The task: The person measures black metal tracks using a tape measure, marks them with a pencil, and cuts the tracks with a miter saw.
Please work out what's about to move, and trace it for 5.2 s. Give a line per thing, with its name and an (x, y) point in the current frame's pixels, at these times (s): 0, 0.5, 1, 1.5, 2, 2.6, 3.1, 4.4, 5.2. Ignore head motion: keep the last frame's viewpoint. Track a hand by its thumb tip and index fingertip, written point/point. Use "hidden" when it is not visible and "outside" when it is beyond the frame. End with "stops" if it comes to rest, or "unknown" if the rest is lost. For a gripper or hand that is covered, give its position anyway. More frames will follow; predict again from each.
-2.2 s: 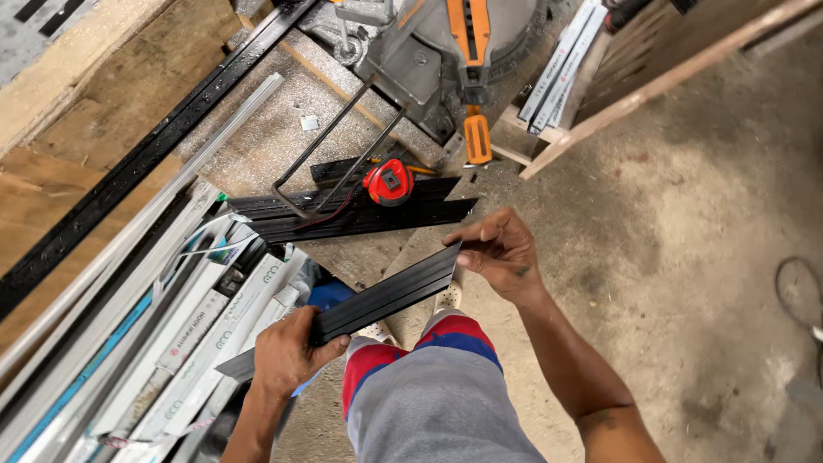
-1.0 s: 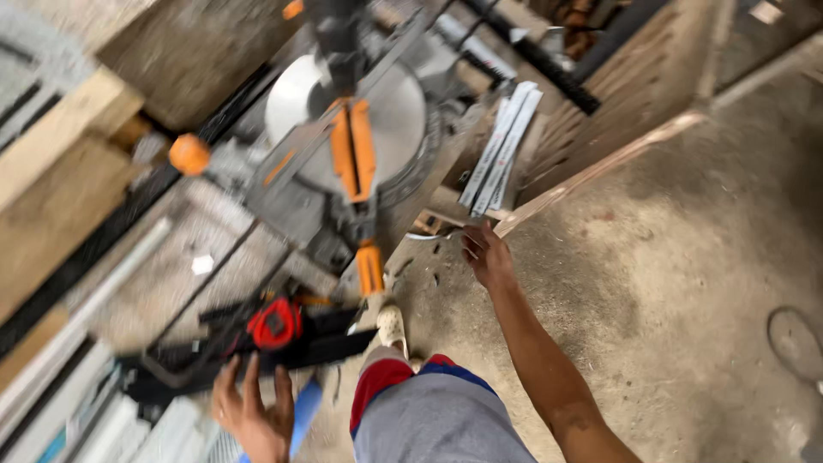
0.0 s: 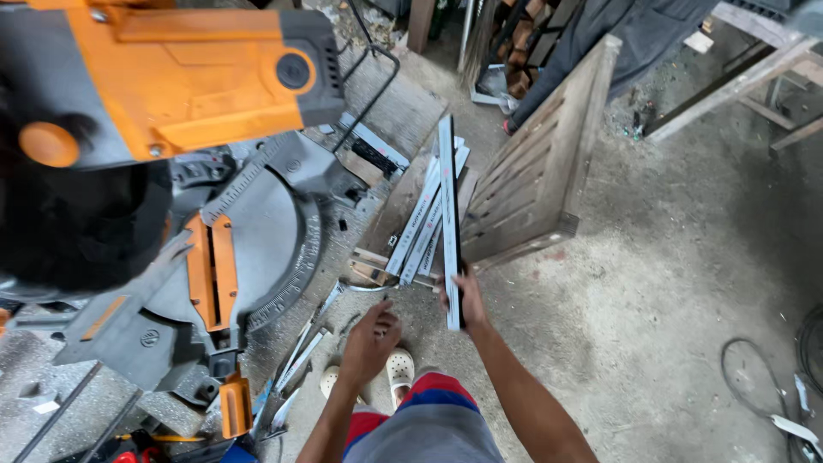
black metal track with white label film: (450, 221) (438, 297) (289, 340) outside outside outside (102, 376) (102, 349) (91, 361)
orange and black miter saw head: (116, 109) (116, 109) (116, 109) (116, 109) (116, 109) (116, 109) (116, 109) (190, 102) (180, 201)
left hand: (396, 333)/(389, 307) (431, 320)/(421, 297) (313, 359)/(309, 349) outside outside outside (136, 349)/(100, 373) (125, 336)/(100, 366) (133, 341)/(99, 353)
right hand: (454, 279)/(459, 261) (473, 372)/(496, 326) (397, 279)/(385, 272) (321, 289)/(315, 279) (83, 421)/(90, 391) outside/(96, 438) (207, 327)/(215, 299) (134, 187)/(131, 132) (183, 327)/(157, 296)

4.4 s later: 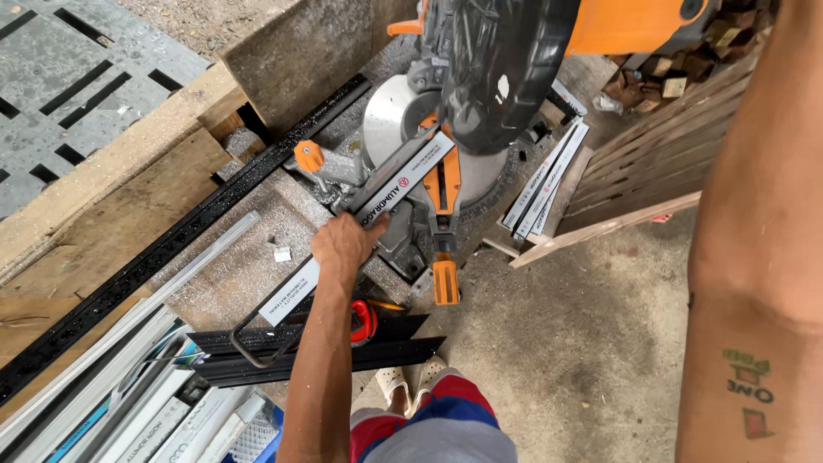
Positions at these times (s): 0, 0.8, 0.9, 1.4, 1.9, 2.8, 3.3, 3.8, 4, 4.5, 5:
black metal track with white label film: (359, 228) (347, 237) (346, 234) (345, 235) (343, 234) (346, 230) (349, 227) stops
orange and black miter saw head: (559, 32) (581, 113) (582, 111) (578, 121) (563, 119) (553, 122) (547, 123) (538, 125) (539, 124) (537, 128) (533, 129)
left hand: (392, 219)/(351, 242) (392, 226)/(346, 232) (388, 225)/(344, 233) (387, 225)/(339, 235) (383, 223)/(342, 238) (381, 220)/(343, 232) (383, 219)/(343, 232) (383, 218)/(341, 233) (382, 219)/(342, 232) (378, 216)/(338, 230) (377, 215)/(338, 227)
right hand: (612, 77)/(620, 36) (599, 194)/(617, 161) (600, 194)/(616, 165) (596, 196)/(611, 172) (584, 201)/(598, 165) (569, 202)/(586, 171) (565, 205)/(580, 166) (563, 204)/(573, 169) (563, 203)/(574, 170) (562, 205)/(572, 171) (553, 209)/(569, 172)

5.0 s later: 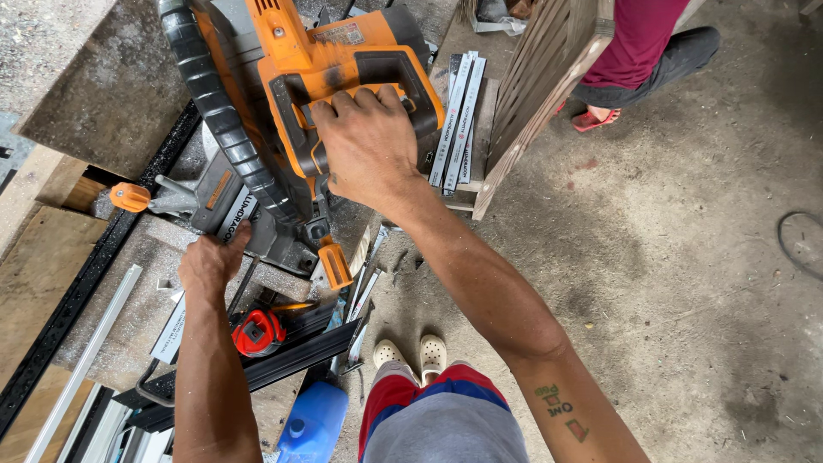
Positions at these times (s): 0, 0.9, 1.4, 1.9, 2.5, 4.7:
black metal track with white label film: (225, 244) (226, 242) (227, 241) (227, 241) (229, 240) (204, 444)
orange and black miter saw head: (285, 90) (289, 92) (292, 98) (292, 102) (295, 107) (221, 26)
left hand: (250, 226)/(227, 250) (250, 224)/(224, 251) (252, 226)/(224, 251) (252, 225)/(223, 252) (254, 225)/(228, 247) (228, 456)/(183, 454)
right hand: (347, 159)/(333, 118) (351, 164)/(335, 121) (354, 168)/(338, 130) (353, 177)/(339, 134) (354, 182)/(342, 140) (314, 12)/(322, 6)

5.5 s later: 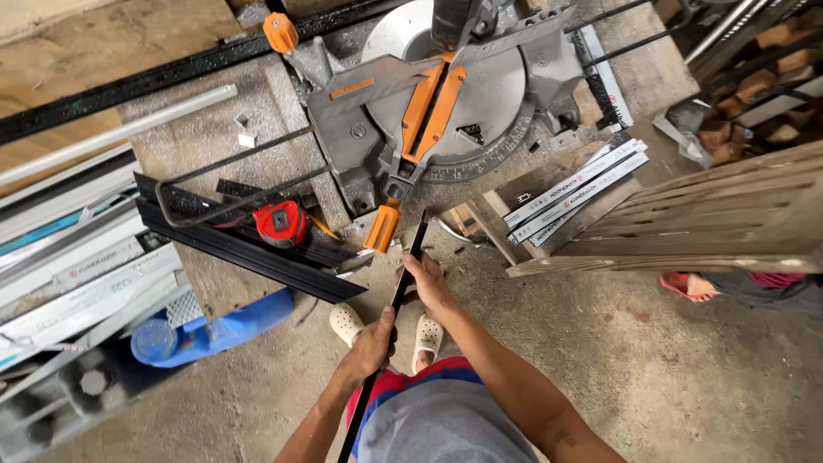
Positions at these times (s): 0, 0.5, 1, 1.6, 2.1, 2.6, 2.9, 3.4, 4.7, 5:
black metal track with white label film: (383, 332) (397, 325) (396, 348) (402, 369) (398, 370) (287, 286) (296, 158) (314, 139) (325, 145) (325, 146)
small black triangular offcut: (471, 131) (471, 131) (471, 131) (471, 131) (471, 131) (485, 140) (445, 196) hidden hidden hidden
left hand: (386, 305)/(391, 341) (399, 335)/(393, 343) (404, 363)/(380, 351) (401, 386)/(384, 367) (396, 388)/(378, 362) (313, 291)/(278, 283) (328, 165)/(291, 160) (347, 138)/(309, 144) (355, 146)/(319, 163) (356, 149)/(318, 165)
right hand: (408, 253)/(401, 258) (456, 238)/(440, 230) (478, 249)/(471, 250) (475, 266)/(467, 275) (490, 287)/(477, 296) (481, 145)/(487, 132) (435, 205)/(458, 185) (638, 30)/(641, 9) (515, 123)/(530, 97) (519, 132)/(531, 109)

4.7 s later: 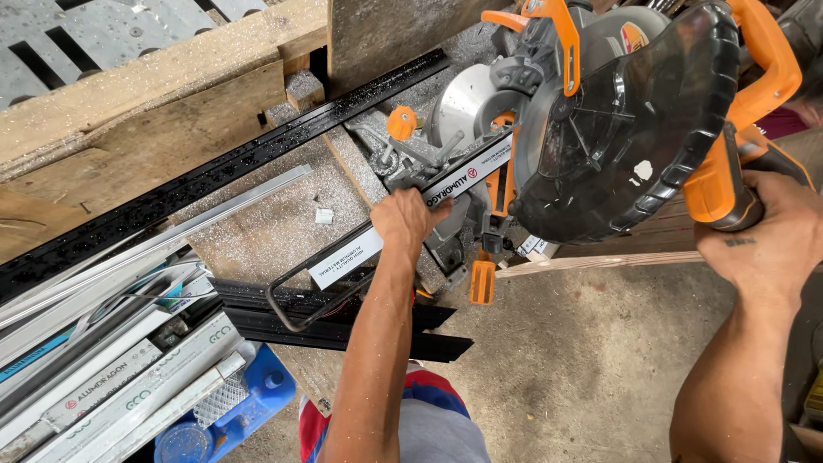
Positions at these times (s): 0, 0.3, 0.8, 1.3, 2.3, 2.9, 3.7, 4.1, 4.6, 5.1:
black metal track with white label film: (418, 206) (417, 207) (418, 208) (417, 206) (414, 201) (402, 208) (402, 210) (403, 200) stops
orange and black miter saw head: (649, 122) (645, 126) (641, 128) (640, 129) (653, 133) (646, 160) (621, 158) (615, 154) (614, 96) (624, 125)
left hand: (456, 205)/(411, 224) (455, 207)/(410, 226) (455, 206)/(412, 225) (455, 205)/(413, 223) (460, 201)/(413, 217) (459, 210)/(405, 206) stops
right hand: (709, 207)/(730, 190) (706, 211)/(725, 196) (708, 219)/(725, 214) (704, 224)/(721, 216) (698, 225)/(711, 203) (684, 222)/(720, 209) (668, 242)/(709, 218) (651, 251)/(684, 229) (704, 189)/(740, 158) (687, 221)/(732, 197)

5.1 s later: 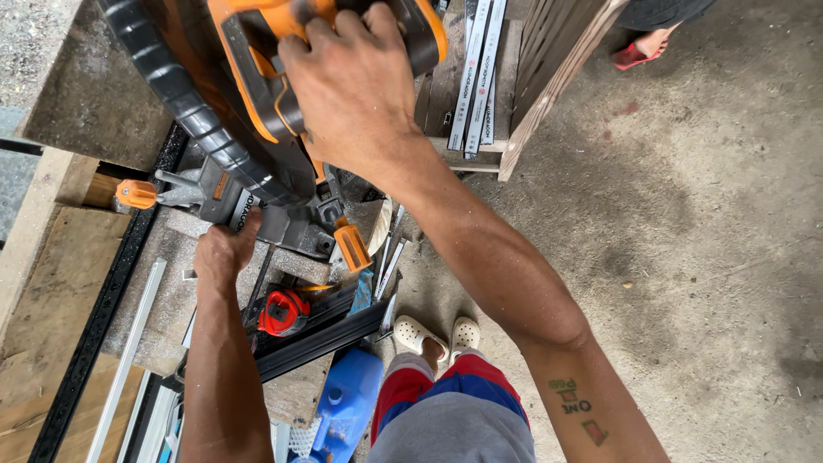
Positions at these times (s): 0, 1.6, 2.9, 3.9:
black metal track with white label film: (231, 235) (218, 404) (282, 143) (282, 143)
red tape measure: (283, 313) (283, 313) (279, 305) (215, 366)
orange pencil: (316, 288) (316, 288) (316, 288) (283, 281)
orange and black miter saw head: (231, 58) outside stops
left hand: (261, 212)/(239, 232) (218, 442)/(262, 434) (288, 326)/(244, 299) (148, 402)/(177, 343)
right hand: (323, 111)/(307, 62) outside (358, 141)/(357, 134) (290, 287)/(277, 276)

